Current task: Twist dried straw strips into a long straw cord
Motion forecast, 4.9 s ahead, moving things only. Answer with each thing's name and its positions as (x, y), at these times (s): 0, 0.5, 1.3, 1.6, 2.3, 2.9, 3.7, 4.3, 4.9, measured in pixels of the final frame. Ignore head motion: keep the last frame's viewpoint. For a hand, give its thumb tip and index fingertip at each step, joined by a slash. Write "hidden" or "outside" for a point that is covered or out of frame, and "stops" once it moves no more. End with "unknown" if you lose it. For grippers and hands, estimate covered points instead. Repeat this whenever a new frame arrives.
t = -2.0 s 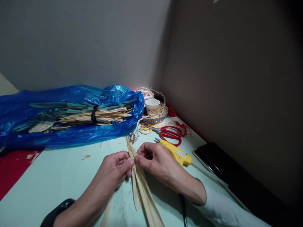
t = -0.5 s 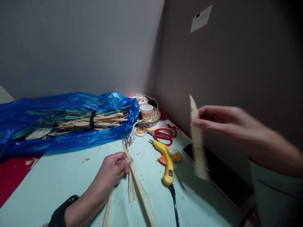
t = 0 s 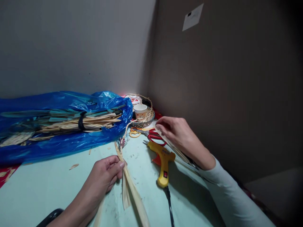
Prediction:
braided straw cord: (122, 160) (124, 166) (125, 158) (124, 158) (125, 159) (124, 158) (123, 156) (122, 158) (123, 159)
left hand: (141, 158)/(133, 173) (139, 164)/(137, 167) (140, 160)/(139, 169) (139, 160)/(139, 164) (140, 158)/(137, 162) (141, 159)/(138, 165) (139, 161)/(137, 165) (139, 158)/(135, 157) (137, 163)/(136, 166)
right hand: (171, 124)/(169, 129) (133, 156)/(135, 156) (143, 163)/(145, 167) (142, 163)/(144, 169) (146, 165)/(149, 172) (146, 166)/(150, 171) (139, 178)/(134, 172) (137, 160)/(137, 173) (141, 162)/(144, 176)

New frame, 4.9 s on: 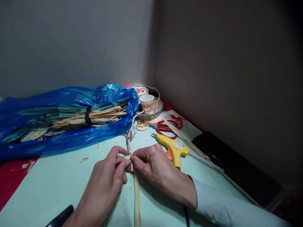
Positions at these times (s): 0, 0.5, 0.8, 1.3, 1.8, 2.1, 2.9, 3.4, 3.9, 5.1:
braided straw cord: (130, 153) (130, 152) (128, 151) (128, 153) (129, 154) (129, 153) (128, 155) (125, 157) (126, 157) (127, 159)
left hand: (144, 157)/(143, 160) (146, 172)/(148, 178) (144, 175)/(149, 167) (151, 160)/(148, 158) (149, 159)/(146, 164) (147, 158)/(146, 168) (151, 160)/(144, 169) (149, 162)/(146, 173) (145, 165)/(147, 180) (152, 161)/(147, 165)
right hand: (149, 157)/(153, 171) (150, 158)/(162, 167) (146, 157)/(159, 168) (148, 159)/(143, 174) (152, 160)/(152, 171) (152, 160)/(154, 173) (143, 180)/(147, 183) (147, 161)/(146, 175) (149, 163)/(146, 177) (151, 166)/(144, 179)

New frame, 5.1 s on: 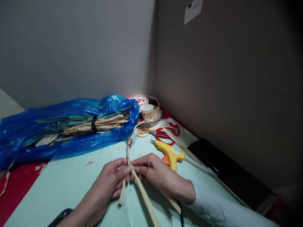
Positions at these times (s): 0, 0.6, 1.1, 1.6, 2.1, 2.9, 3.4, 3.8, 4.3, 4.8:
left hand: (151, 163)/(147, 168) (147, 167)/(142, 178) (147, 169)/(145, 175) (145, 168)/(144, 177) (146, 167)/(145, 174) (146, 166)/(140, 180) (146, 189)/(152, 183) (147, 194)/(156, 185) (147, 170)/(144, 166) (147, 168)/(143, 176)
right hand: (150, 168)/(143, 180) (150, 170)/(154, 178) (150, 178)/(146, 181) (150, 177)/(145, 181) (143, 161)/(146, 174) (149, 169)/(157, 179) (147, 169)/(159, 177) (146, 171)/(151, 181) (149, 169)/(143, 180) (149, 170)/(147, 166)

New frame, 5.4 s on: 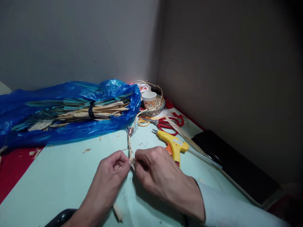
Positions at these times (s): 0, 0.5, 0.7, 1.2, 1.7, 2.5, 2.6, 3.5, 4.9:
loose dried straw strip: (195, 146) (195, 146) (195, 146) (195, 146) (195, 146) (195, 146) (195, 146) (195, 146) (175, 122)
left hand: (149, 159)/(141, 168) (147, 158)/(144, 168) (150, 158)/(146, 167) (148, 159)/(150, 160) (146, 164)/(146, 172) (148, 183)/(154, 181) (144, 164)/(143, 169) (151, 158)/(147, 165) (153, 158)/(149, 165)
right hand: (153, 163)/(159, 172) (152, 169)/(145, 170) (144, 180)/(140, 173) (146, 156)/(144, 166) (150, 160)/(149, 169) (146, 162)/(144, 170) (146, 161)/(143, 170) (156, 162)/(151, 160) (192, 122)/(195, 127)

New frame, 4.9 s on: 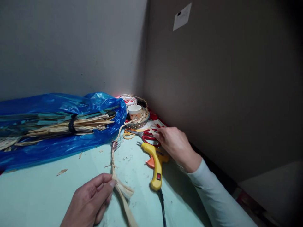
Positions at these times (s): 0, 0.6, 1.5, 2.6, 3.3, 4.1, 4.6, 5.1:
braided straw cord: (114, 170) (108, 172) (115, 171) (115, 171) (112, 174) (111, 174) (105, 178) (107, 180)
loose dried straw strip: (159, 135) (143, 129) (124, 187) (136, 159) (145, 162) hidden hidden hidden
left hand: (135, 175)/(131, 183) (131, 175)/(128, 184) (134, 178)/(131, 178) (132, 178)/(124, 195) (130, 181)/(127, 192) (131, 181)/(127, 192) (131, 184)/(128, 187) (124, 187)/(128, 196)
right hand: (174, 134)/(177, 139) (163, 133)/(163, 137) (135, 180)/(135, 179) (136, 180)/(141, 187) (143, 189)/(141, 196) (119, 216)/(125, 201) (127, 183)/(129, 195) (130, 185)/(130, 205)

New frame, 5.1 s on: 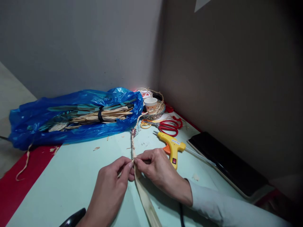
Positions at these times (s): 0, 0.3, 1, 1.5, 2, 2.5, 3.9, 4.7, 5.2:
left hand: (147, 161)/(150, 169) (150, 172)/(153, 177) (149, 160)/(147, 153) (145, 162)/(149, 175) (149, 158)/(146, 174) (150, 162)/(145, 174) (151, 167)/(146, 185) (148, 169)/(147, 182) (152, 163)/(151, 170)
right hand: (151, 160)/(151, 175) (151, 161)/(159, 174) (150, 161)/(152, 175) (151, 161)/(148, 174) (155, 163)/(153, 174) (155, 173)/(152, 177) (156, 169)/(164, 177) (151, 164)/(151, 177) (154, 166)/(155, 182)

